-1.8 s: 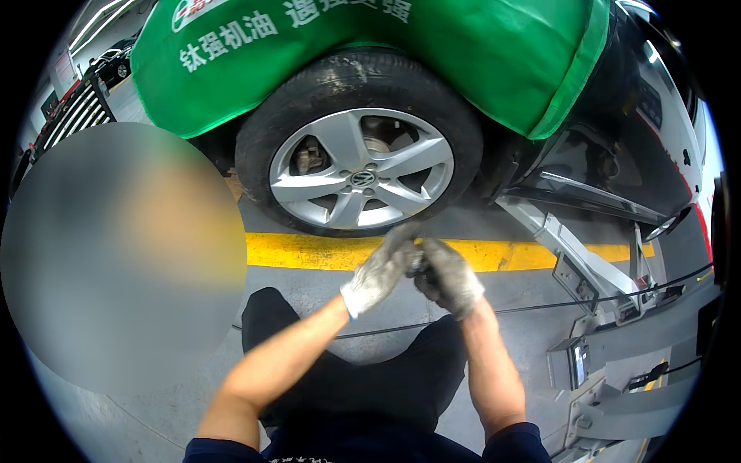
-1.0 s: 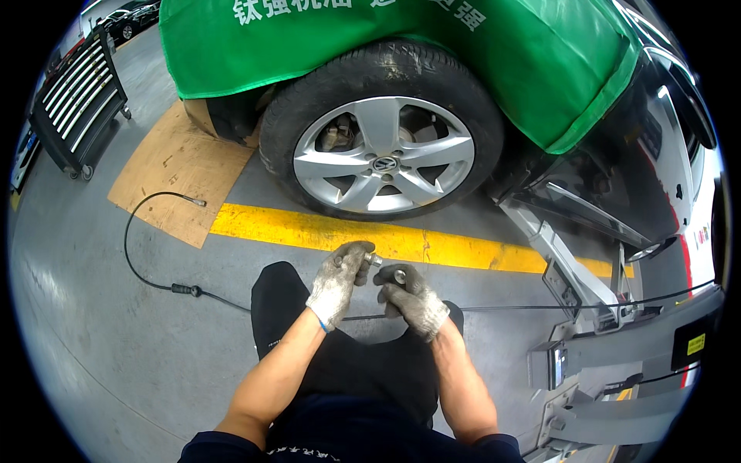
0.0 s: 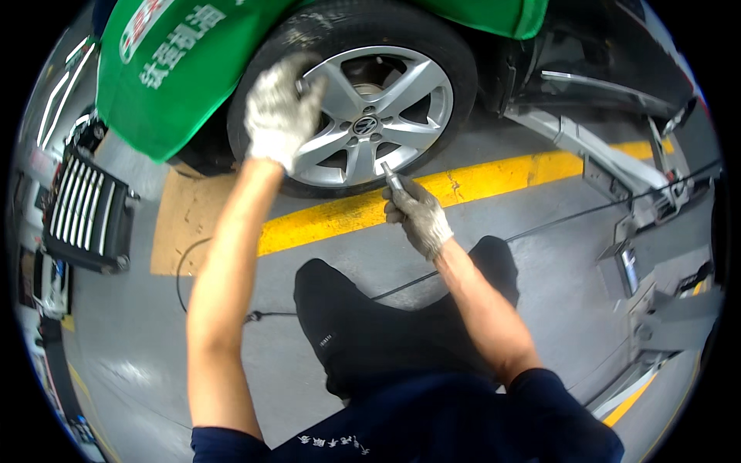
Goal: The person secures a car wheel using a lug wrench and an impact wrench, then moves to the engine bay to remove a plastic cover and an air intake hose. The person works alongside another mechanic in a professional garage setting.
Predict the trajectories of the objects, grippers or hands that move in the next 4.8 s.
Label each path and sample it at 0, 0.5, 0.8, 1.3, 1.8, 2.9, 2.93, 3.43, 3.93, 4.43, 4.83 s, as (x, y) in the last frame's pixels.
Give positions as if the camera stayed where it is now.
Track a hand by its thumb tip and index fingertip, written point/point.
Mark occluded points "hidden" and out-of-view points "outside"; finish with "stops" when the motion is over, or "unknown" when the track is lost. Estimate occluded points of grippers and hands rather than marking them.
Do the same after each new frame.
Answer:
metal lug socket: (394, 183) (350, 144) (349, 139) (348, 131) (346, 134) hidden hidden hidden (341, 109) (313, 36) (333, 27)
steel wheel bolt: (386, 168) (345, 133) hidden hidden hidden hidden hidden hidden hidden hidden hidden
steel wheel bolt: (302, 86) (328, 21) (332, 21) (330, 22) (328, 21) (326, 21) (325, 22) (323, 19) (314, 22) (305, 26) (323, 12)
left hand: (329, 80)/(321, 67) (340, 14)/(342, 1) (338, 17)/(337, 4) (341, 15)/(339, 2) (340, 14)/(337, 2) (342, 13)/(336, 2) (341, 14)/(335, 2) (337, 16)/(332, 2) (316, 12)/(321, 5) (302, 6)/(310, 8) (309, 10)/(324, 6)
right hand: (397, 188)/(387, 183) (345, 146)/(354, 141) (341, 129)/(350, 137) (341, 134)/(357, 136) (341, 140)/(357, 136) (339, 138)/(359, 137) (340, 138)/(359, 138) (342, 133)/(356, 136) (341, 116)/(348, 118) (315, 43)/(319, 45) (340, 43)/(337, 44)

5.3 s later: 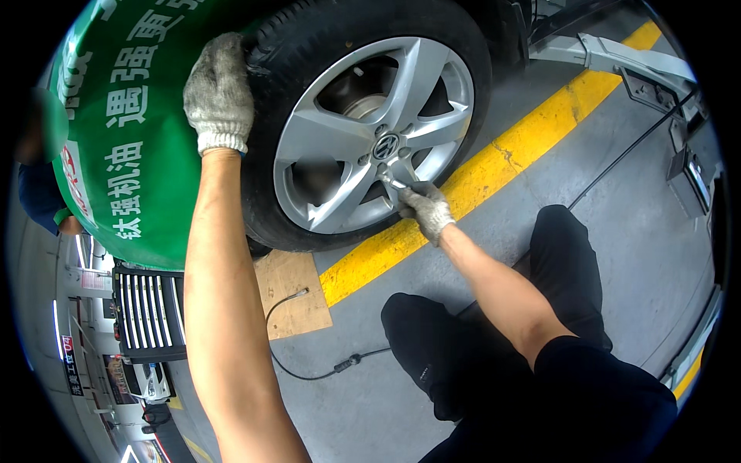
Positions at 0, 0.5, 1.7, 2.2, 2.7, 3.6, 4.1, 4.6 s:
metal lug socket: (397, 186) (385, 177) hidden hidden hidden hidden hidden hidden
left hand: (228, 62)/(238, 41) (232, 58)/(235, 40) (256, 52)/(253, 48) (308, 11)/(290, 19) (330, 22)/(311, 28) unknown
right hand: (402, 189)/(403, 188) (383, 183)/(394, 177) (388, 162)/(387, 173) (389, 155)/(375, 164) (425, 283)/(427, 281) (428, 254)/(485, 230) (227, 304)/(241, 299) (146, 303)/(151, 297)

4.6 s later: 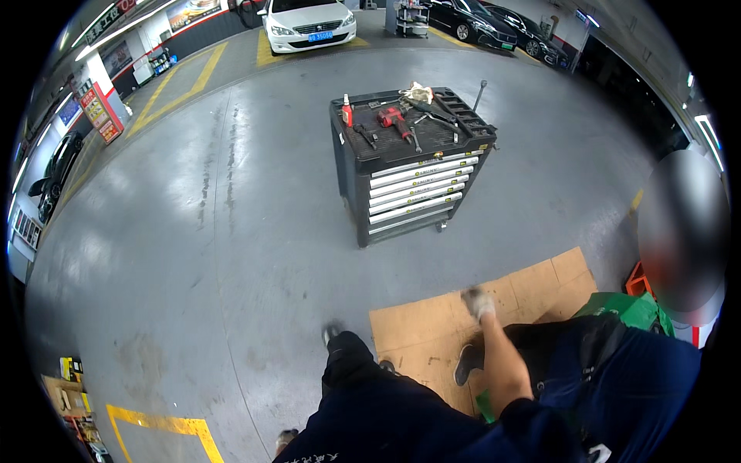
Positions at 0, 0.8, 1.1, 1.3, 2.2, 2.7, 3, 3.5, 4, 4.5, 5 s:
red pneumatic impact wrench: (394, 119) (380, 121) (377, 165) (371, 285) hidden hidden (197, 442) hidden hidden hidden outside
black air hose: (361, 429) (361, 429) (361, 429) (361, 429) (361, 429) (360, 433) (366, 456) outside outside outside outside
left hand: (296, 430)/(296, 435) (272, 225)/(273, 229) (319, 213)/(319, 219) (341, 227)/(340, 230) (417, 406)/(419, 402) (421, 409)/(426, 405) (407, 431)/(412, 430) unknown
right hand: (450, 293)/(454, 291) (388, 133)/(396, 127) (367, 177)/(377, 172) (346, 290)/(357, 290) (242, 395)/(241, 390) (329, 460)/(326, 458) (215, 437)/(212, 435) unknown

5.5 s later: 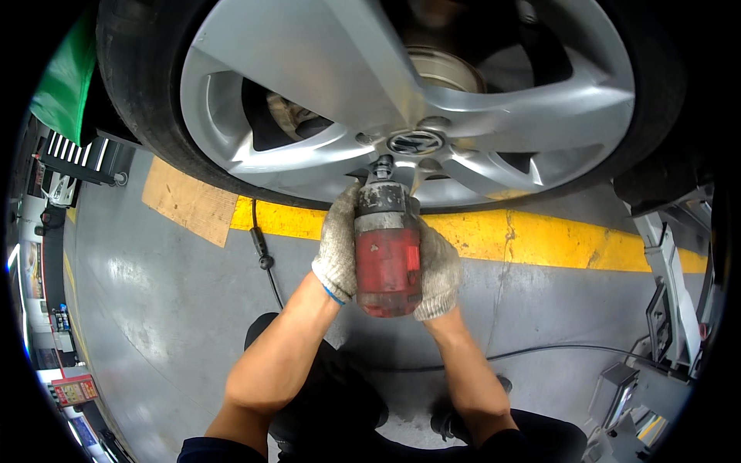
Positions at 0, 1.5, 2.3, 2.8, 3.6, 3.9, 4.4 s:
red pneumatic impact wrench: (387, 247) (423, 236) (426, 251) (423, 254) (432, 237) (432, 231) (453, 241)
metal lug socket: (383, 167) (443, 139) (443, 131) (438, 131) (446, 122) (455, 131) (487, 171)
black air hose: (262, 248) (271, 282) (271, 245) (266, 244) (273, 242) (275, 258) (297, 296)
left hand: (353, 184)/(399, 192) (401, 141)/(443, 142) (395, 154)/(426, 156) (402, 165)/(450, 171) (404, 144)/(446, 153) (398, 145)/(452, 155) (440, 172)/(477, 187)
right hand: (396, 246)/(409, 219) (437, 236)/(444, 203) (423, 252)/(441, 215) (423, 251)/(445, 217) (444, 225)/(454, 202) (445, 233)/(459, 198) (455, 254)/(477, 215)

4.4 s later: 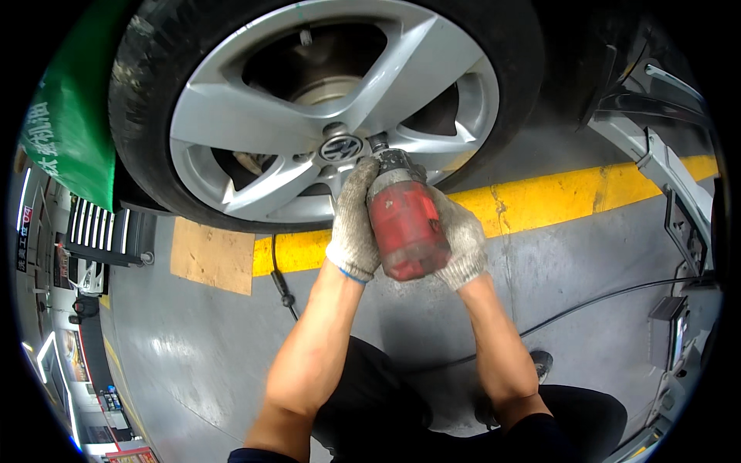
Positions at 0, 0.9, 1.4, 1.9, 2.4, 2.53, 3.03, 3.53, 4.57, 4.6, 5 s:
red pneumatic impact wrench: (404, 216) (396, 209) (398, 207) (399, 228) (390, 225) (388, 223) (386, 220) (385, 218) (333, 217) stops
metal lug socket: (379, 144) (380, 140) (379, 139) (375, 150) (369, 163) (370, 163) (368, 163) (368, 160) (310, 152) stops
left hand: (366, 163)/(405, 165) (362, 152)/(396, 153) (358, 152)/(394, 151) (355, 171)/(395, 170) (358, 176)/(390, 180) (356, 172)/(387, 176) (357, 172)/(385, 173) (356, 172)/(387, 176) (292, 167)/(317, 164) stops
right hand: (414, 229)/(422, 189) (410, 215)/(417, 185) (418, 205)/(423, 183) (413, 228)/(421, 195) (402, 229)/(410, 200) (402, 224)/(408, 199) (404, 220)/(410, 198) (403, 223)/(407, 195) (362, 216)/(366, 191) (361, 215)/(364, 187) (362, 221)/(364, 187)

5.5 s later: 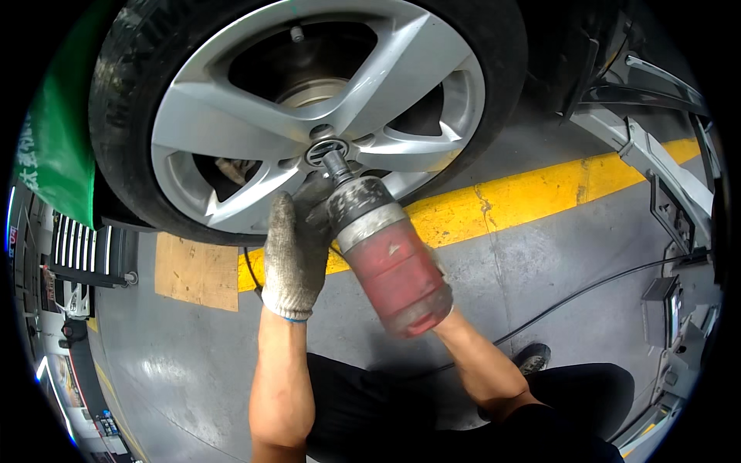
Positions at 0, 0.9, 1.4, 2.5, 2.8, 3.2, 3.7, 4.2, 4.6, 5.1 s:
red pneumatic impact wrench: (386, 255) (611, 362) hidden hidden hidden hidden hidden (107, 283) (78, 247) (49, 246)
metal lug socket: (336, 166) (597, 278) hidden hidden hidden hidden outside (125, 440) (122, 401) hidden
black air hose: (254, 275) (271, 322) (239, 455) outside outside outside outside hidden hidden hidden
left hand: (266, 201)/(314, 186) outside/(468, 451) unknown
right hand: (386, 266)/(368, 241) (580, 365)/(569, 352) unknown

